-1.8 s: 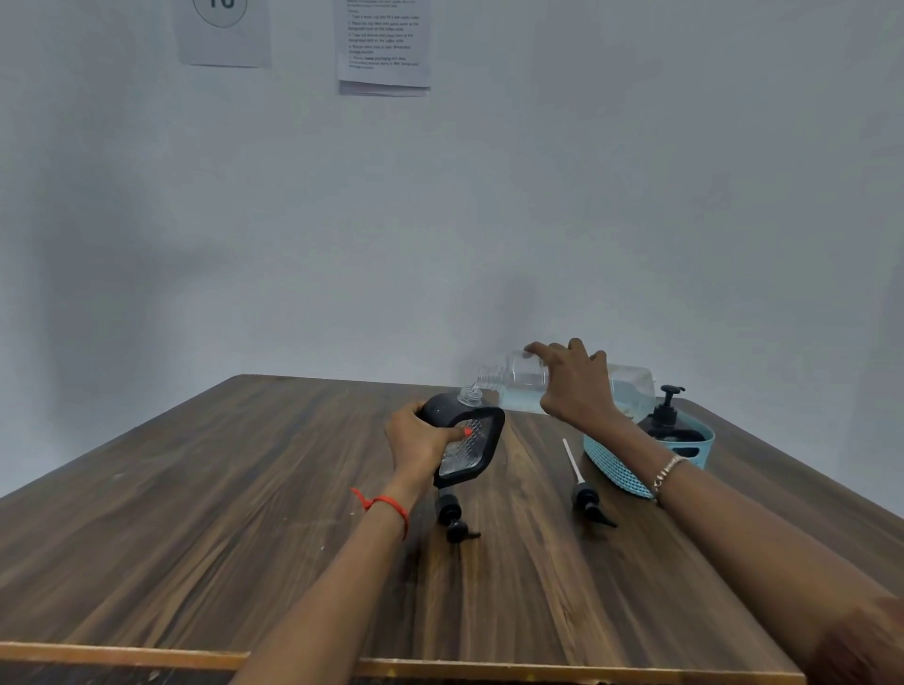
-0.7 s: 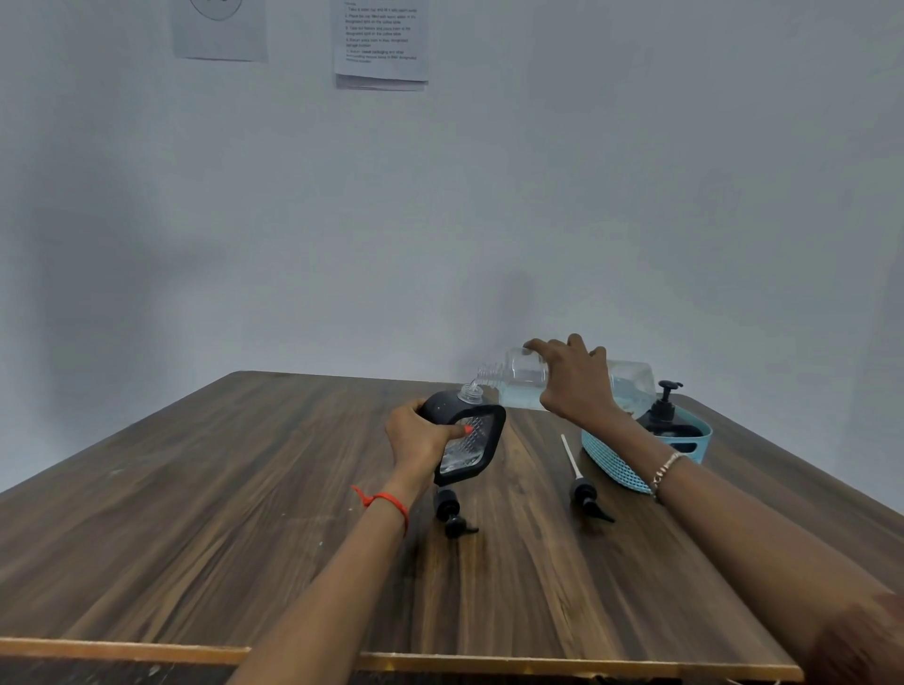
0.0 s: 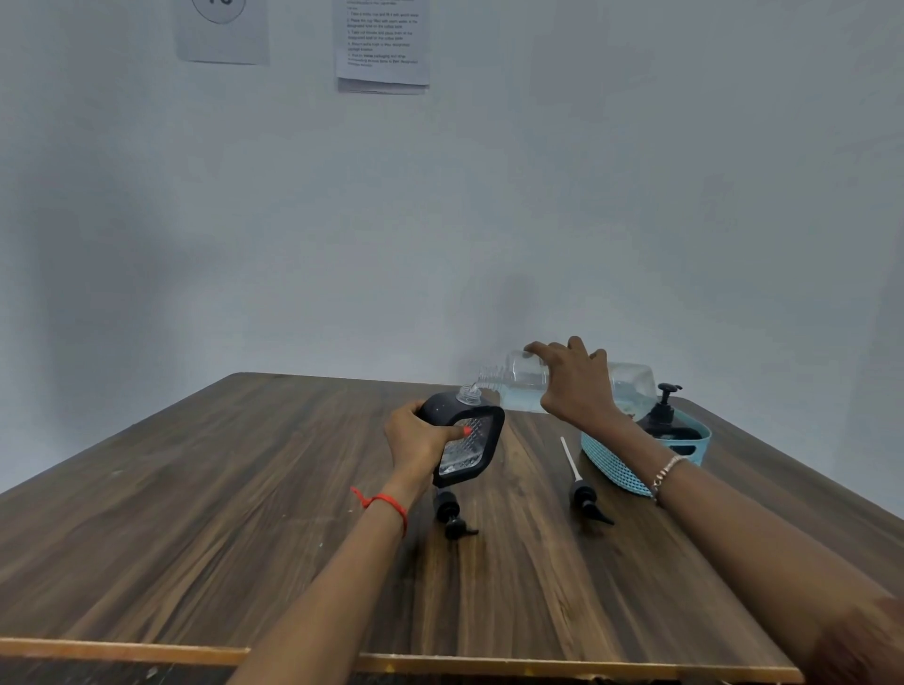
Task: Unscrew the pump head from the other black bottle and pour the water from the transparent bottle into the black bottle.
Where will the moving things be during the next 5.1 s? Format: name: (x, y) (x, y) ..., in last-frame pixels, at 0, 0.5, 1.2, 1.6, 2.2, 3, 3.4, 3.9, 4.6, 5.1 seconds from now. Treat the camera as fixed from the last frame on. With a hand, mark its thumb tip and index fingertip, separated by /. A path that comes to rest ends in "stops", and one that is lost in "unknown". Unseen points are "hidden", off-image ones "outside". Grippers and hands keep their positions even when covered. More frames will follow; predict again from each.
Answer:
black square bottle with clear window: (463, 439) (462, 439) (463, 440) (462, 439) (463, 442) (464, 445) (463, 444) (466, 446) (438, 446) (425, 436)
tall transparent bottle: (568, 386) (567, 385) (568, 386) (567, 385) (569, 387) (570, 387) (568, 389) (560, 393) (514, 420) (514, 419)
left hand: (473, 432)/(446, 409) (472, 431)/(447, 406) (473, 434)/(446, 410) (471, 432)/(445, 410) (474, 435)/(444, 412) (474, 439)/(447, 415) (473, 439)/(444, 414) (476, 440)/(446, 416) (441, 440)/(419, 416) (427, 428)/(404, 406)
right hand: (558, 387)/(527, 346) (557, 386)/(526, 345) (556, 386)/(525, 345) (554, 386)/(523, 344) (556, 388)/(525, 347) (556, 390)/(526, 348) (556, 391)/(527, 349) (544, 410)/(526, 354) (507, 433)/(511, 396) (505, 437)/(487, 412)

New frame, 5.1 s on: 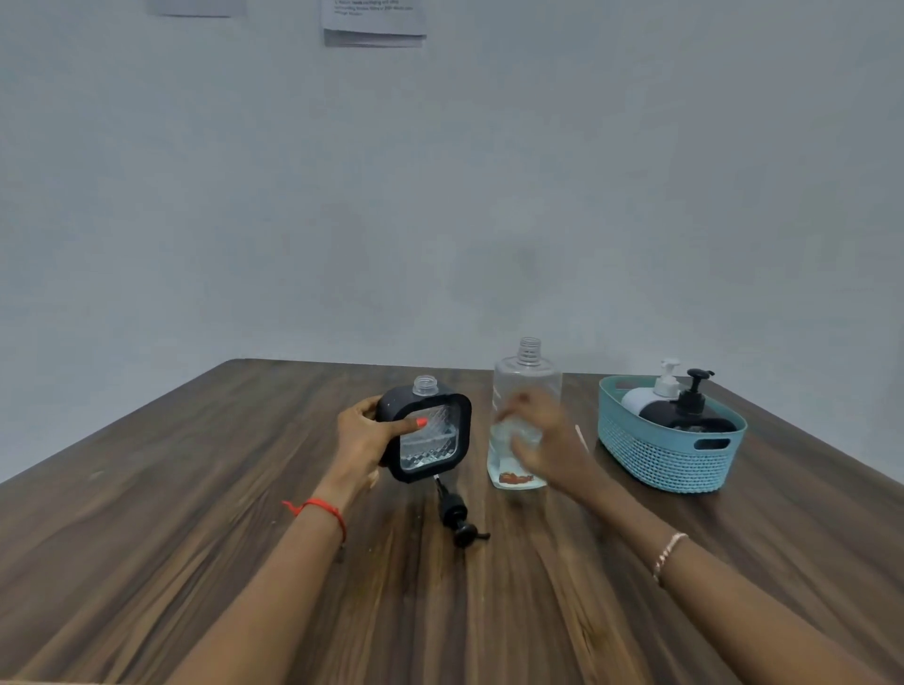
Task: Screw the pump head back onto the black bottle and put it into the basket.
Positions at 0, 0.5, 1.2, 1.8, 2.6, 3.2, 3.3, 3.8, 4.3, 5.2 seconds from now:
black square bottle with clear window: (427, 434) (421, 430) (448, 429) (460, 434) (481, 440) (486, 447) (492, 449) (525, 459) (586, 459) (667, 320)
black pump head with short tube: (456, 517) (473, 458) (479, 310) (463, 362) (491, 362) (496, 367) (508, 368) (535, 376) (590, 376) (677, 272)
left hand: (429, 426)/(404, 400) (424, 422)/(400, 396) (446, 421)/(427, 391) (456, 423)/(440, 393) (478, 429)/(462, 397) (490, 433)/(469, 403) (499, 438)/(477, 405) (531, 447)/(508, 413) (592, 441)/(568, 407) (653, 304)/(651, 290)
right hand: (516, 435)/(496, 408) (467, 470)/(452, 457) (467, 316)/(465, 321) (477, 375)/(475, 362) (463, 393)/(476, 380) (468, 381)/(484, 379) (476, 377)/(492, 385) (524, 401)/(523, 376) (606, 441)/(613, 388) (694, 310)/(691, 290)

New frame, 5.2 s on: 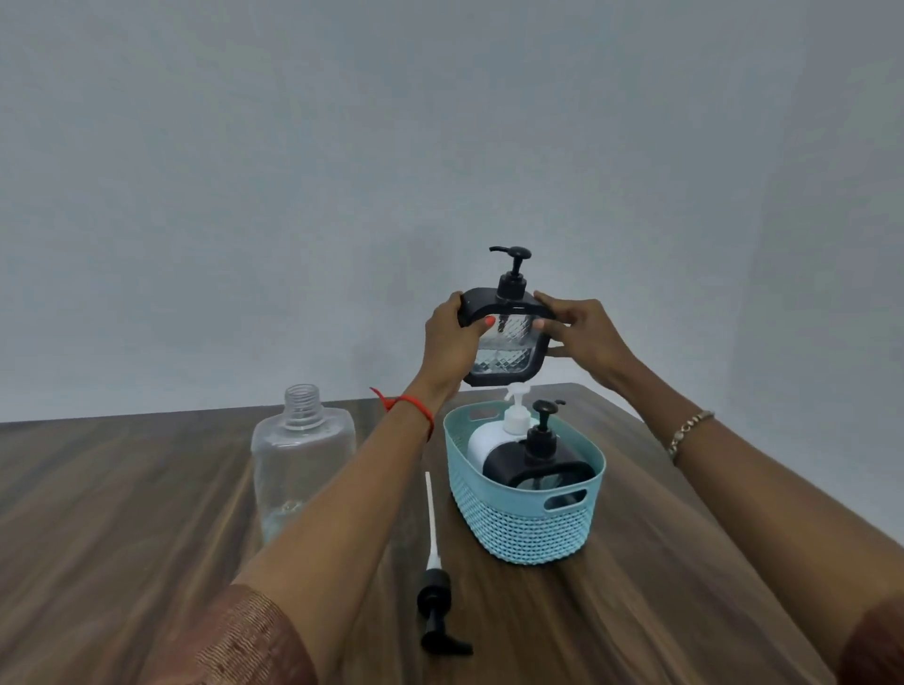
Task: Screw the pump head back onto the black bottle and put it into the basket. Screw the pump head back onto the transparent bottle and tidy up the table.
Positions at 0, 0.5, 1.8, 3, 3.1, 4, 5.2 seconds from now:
black square bottle with clear window: (506, 338) (494, 398) (468, 430) stops
tall transparent bottle: (305, 473) (305, 473) (305, 473) (305, 473) (305, 473) (302, 515) (304, 517)
black pump head with short tube: (514, 275) (504, 359) (493, 397) stops
black pump head with long tube: (435, 596) (435, 596) (435, 596) (366, 194) (341, 264) (302, 382) (310, 380)
left hand: (488, 318)/(486, 299) (490, 394)/(488, 382) (441, 421)/(440, 395) (311, 465)/(280, 424) (320, 468)/(283, 426) (318, 479)/(294, 434) (317, 484)/(296, 438)
right hand: (537, 322)/(535, 296) (532, 402)/(524, 378) (482, 483)/(448, 478) (329, 194)/(343, 200) (303, 271)/(323, 270) (288, 360)/(324, 407) (279, 404)/(298, 374)

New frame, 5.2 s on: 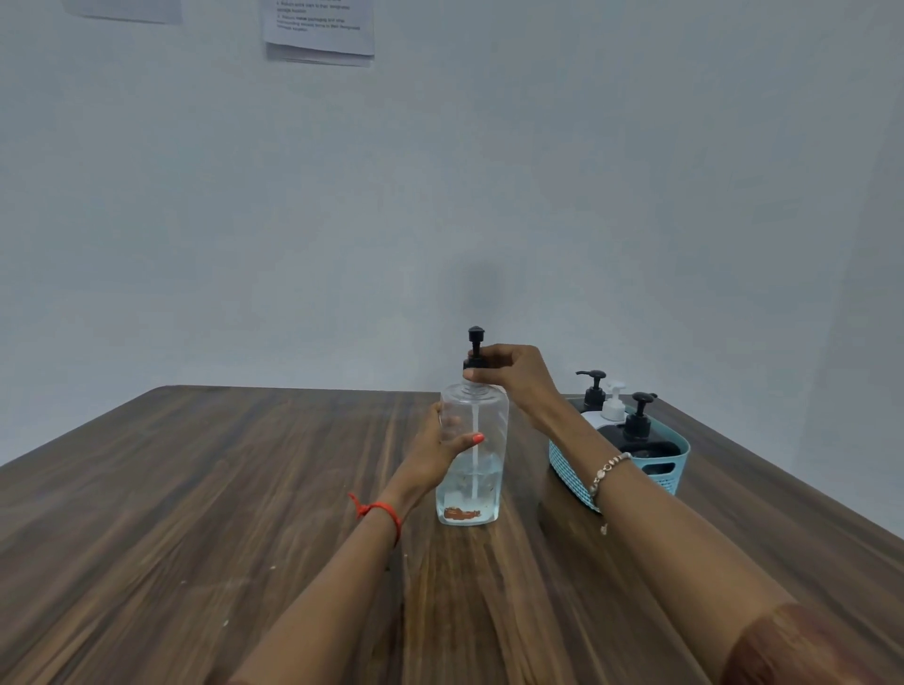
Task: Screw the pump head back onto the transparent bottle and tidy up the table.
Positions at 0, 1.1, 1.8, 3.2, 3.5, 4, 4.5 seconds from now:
tall transparent bottle: (472, 453) (472, 455) (473, 456) (474, 448) (492, 378) (536, 339) (542, 374)
black pump head with long tube: (476, 362) (476, 364) (477, 362) (481, 363) (495, 305) (539, 282) (545, 330)
left hand: (483, 431)/(460, 402) (483, 436)/(462, 406) (488, 434)/(463, 404) (468, 442)/(464, 423) (487, 377)/(486, 367) (531, 328)/(530, 320) (537, 370)/(533, 361)
right hand: (464, 374)/(470, 357) (465, 377)/(468, 364) (461, 377)/(471, 358) (479, 442)/(490, 427) (494, 378)/(507, 370) (542, 332)/(553, 330) (554, 364)/(555, 365)

